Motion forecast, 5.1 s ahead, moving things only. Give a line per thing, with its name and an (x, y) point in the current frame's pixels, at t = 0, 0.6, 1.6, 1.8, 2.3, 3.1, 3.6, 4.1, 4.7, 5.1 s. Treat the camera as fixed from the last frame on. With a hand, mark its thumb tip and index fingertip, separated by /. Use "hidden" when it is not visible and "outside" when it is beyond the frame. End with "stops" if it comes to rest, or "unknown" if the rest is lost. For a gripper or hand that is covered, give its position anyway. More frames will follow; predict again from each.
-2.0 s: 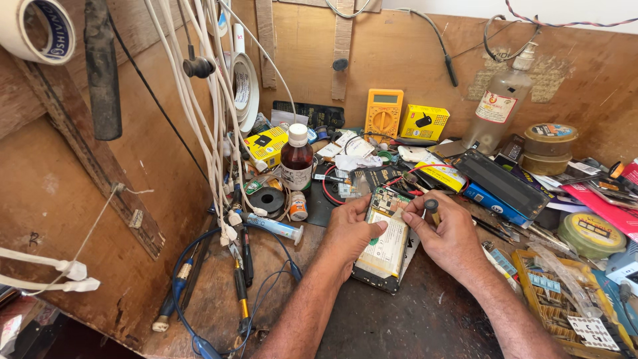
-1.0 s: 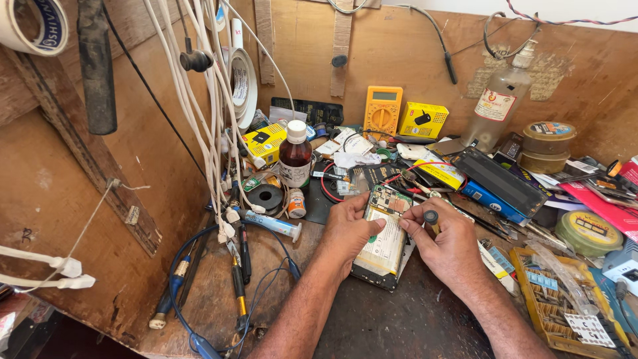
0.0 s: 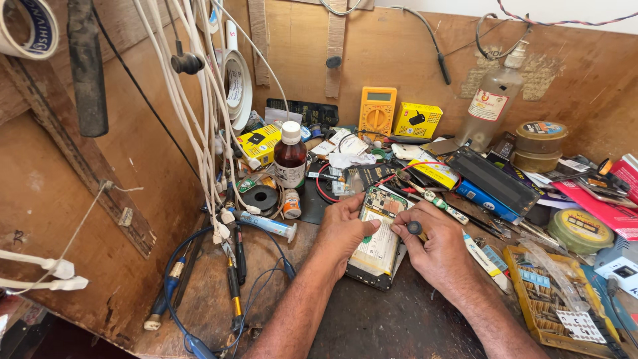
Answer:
gold precision screwdriver with black cap: (419, 233) (457, 225) (419, 235) (418, 237) (402, 255) (399, 265) (438, 247) (440, 211) (431, 209) (432, 207)
right hand: (396, 230)/(399, 225) (419, 217)/(420, 213) (392, 228)/(397, 221) (394, 230)/(397, 223) (410, 255)/(390, 227) (406, 260)/(386, 224) (419, 235)/(414, 222) (413, 212)/(404, 212) (411, 212)/(410, 212) (413, 207)/(410, 210)

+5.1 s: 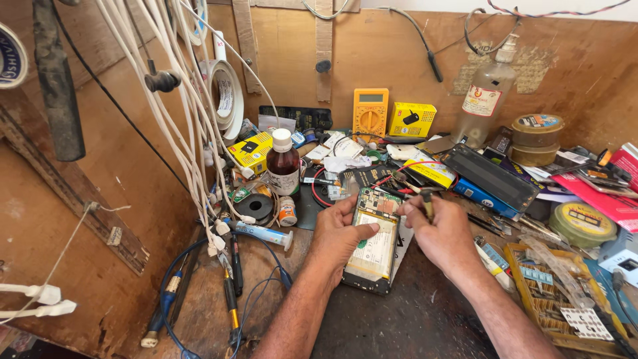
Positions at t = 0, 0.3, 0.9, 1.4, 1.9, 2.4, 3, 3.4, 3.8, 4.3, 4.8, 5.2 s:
gold precision screwdriver with black cap: (429, 207) (428, 210) (416, 207) (446, 211) (434, 214) (424, 207) (422, 207) (425, 211) (426, 217) (413, 214) (411, 207) (412, 208)
right hand: (409, 208)/(407, 211) (407, 213)/(407, 213) (402, 210)/(410, 215) (409, 214)/(412, 212) (406, 215)/(405, 219) (406, 212)/(408, 214) (405, 211)/(406, 214) (405, 214)/(408, 214) (405, 216)/(407, 213) (394, 216)/(395, 207) (393, 209)/(409, 214) (393, 208)/(393, 203)

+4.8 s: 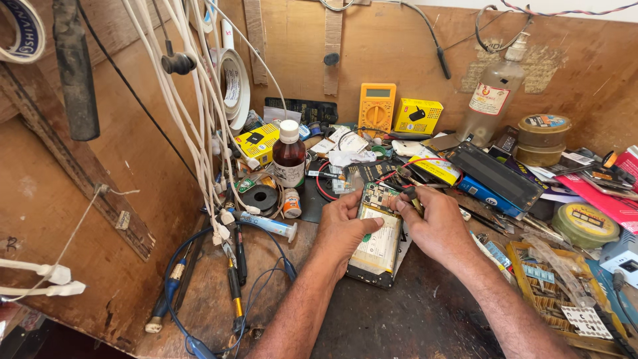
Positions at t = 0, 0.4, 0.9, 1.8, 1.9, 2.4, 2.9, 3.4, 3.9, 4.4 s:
gold precision screwdriver with black cap: (416, 202) (418, 204) (403, 206) (403, 199) (405, 199) (421, 206) (465, 202) (473, 199) (459, 210) (494, 191)
right hand: (398, 204)/(414, 210) (398, 203)/(399, 198) (389, 210)/(389, 199) (389, 200)/(387, 200) (389, 200)/(389, 198) (395, 204)/(393, 199) (438, 200)/(437, 195) (468, 189)/(443, 196) (472, 190)/(446, 198) (492, 196)/(491, 188)

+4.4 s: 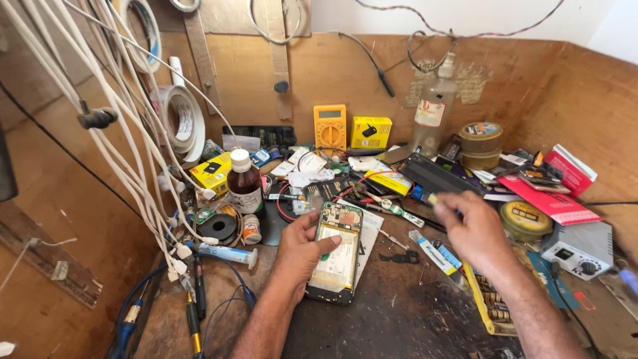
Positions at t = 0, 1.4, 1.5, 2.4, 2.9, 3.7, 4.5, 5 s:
gold precision screwdriver with black cap: (433, 200) (400, 238) (400, 238) (400, 238) (400, 238) (399, 236) (408, 217) (418, 220)
right hand: (436, 204)/(436, 196) (398, 221)/(399, 216) (391, 225)/(392, 220) (472, 184)/(468, 180) (496, 223)/(501, 219) (412, 247)/(417, 240) (401, 221)/(396, 217) (418, 215)/(409, 218)

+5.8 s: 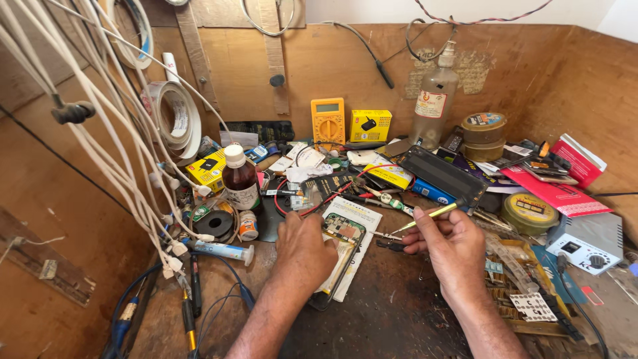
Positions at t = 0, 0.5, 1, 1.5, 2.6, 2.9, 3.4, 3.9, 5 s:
opened smartphone with exposed battery: (331, 258) (318, 269) (318, 269) (329, 258) (329, 235) stops
gold precision screwdriver with black cap: (433, 214) (428, 216) (446, 212) (434, 211) (400, 237) (398, 236) (393, 244) (378, 273) (384, 272)
left hand: (331, 244)/(320, 220) (388, 243)/(385, 226) (388, 262)/(393, 251) (354, 264)/(320, 212) (340, 250)/(307, 200) stops
right hand: (420, 213)/(420, 218) (417, 212)/(418, 218) (436, 205)/(436, 210) (417, 213)/(416, 215) (379, 236)/(380, 229) (378, 235)/(378, 229) (373, 245)/(372, 235) (363, 264)/(357, 246) (368, 260)/(362, 239)

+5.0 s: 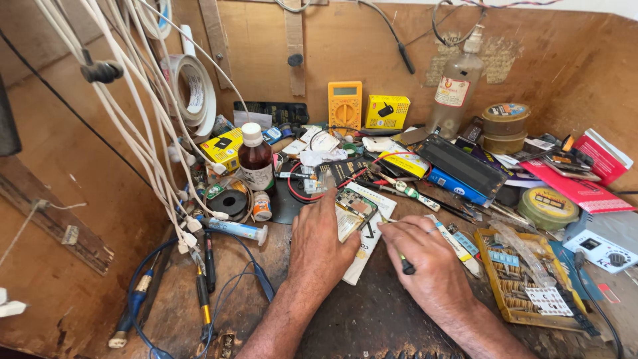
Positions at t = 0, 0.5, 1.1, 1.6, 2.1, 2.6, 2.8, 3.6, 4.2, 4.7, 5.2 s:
opened smartphone with exposed battery: (345, 220) (346, 214) (344, 208) (354, 218) (354, 229) stops
gold precision screwdriver with black cap: (403, 259) (445, 207) (439, 207) (439, 205) (423, 183) (392, 171) (388, 173) (372, 188) (384, 168) (393, 180) (418, 183)
left hand: (357, 235)/(328, 185) (359, 234)/(327, 175) (359, 184)/(340, 186) (357, 209)/(350, 184) (355, 221)/(351, 181) stops
right hand: (386, 246)/(382, 225) (423, 213)/(425, 217) (429, 212)/(428, 218) (429, 212)/(428, 216) (421, 187)/(410, 191) (388, 184)/(388, 190) (382, 182)/(385, 181) (382, 198)/(376, 186) (381, 176)/(376, 175) (378, 186)/(381, 180) (416, 160)/(399, 177)

